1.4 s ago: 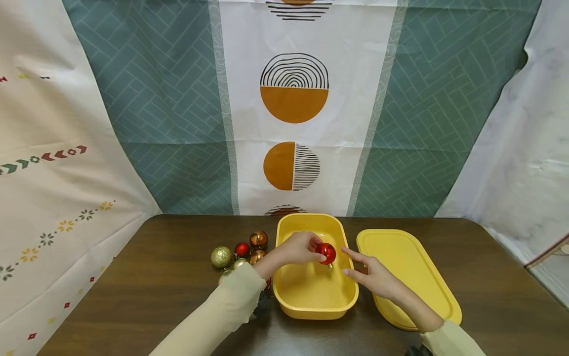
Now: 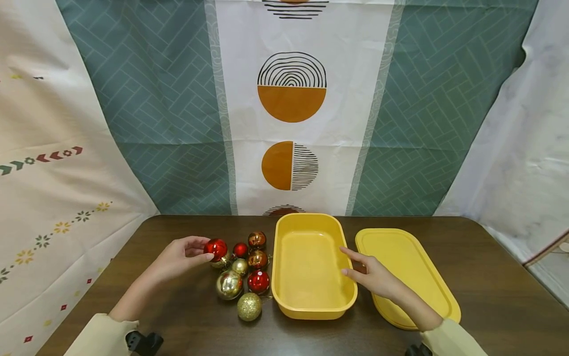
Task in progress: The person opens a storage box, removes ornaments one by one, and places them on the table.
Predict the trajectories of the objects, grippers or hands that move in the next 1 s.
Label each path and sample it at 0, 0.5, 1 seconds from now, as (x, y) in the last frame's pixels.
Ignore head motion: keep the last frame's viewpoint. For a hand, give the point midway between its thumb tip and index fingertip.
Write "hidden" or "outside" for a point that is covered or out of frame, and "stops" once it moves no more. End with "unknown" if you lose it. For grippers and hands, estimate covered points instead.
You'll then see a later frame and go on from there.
shiny red ball ornament: (216, 250) (201, 267) (202, 275)
left hand: (209, 250) (193, 270) (195, 276)

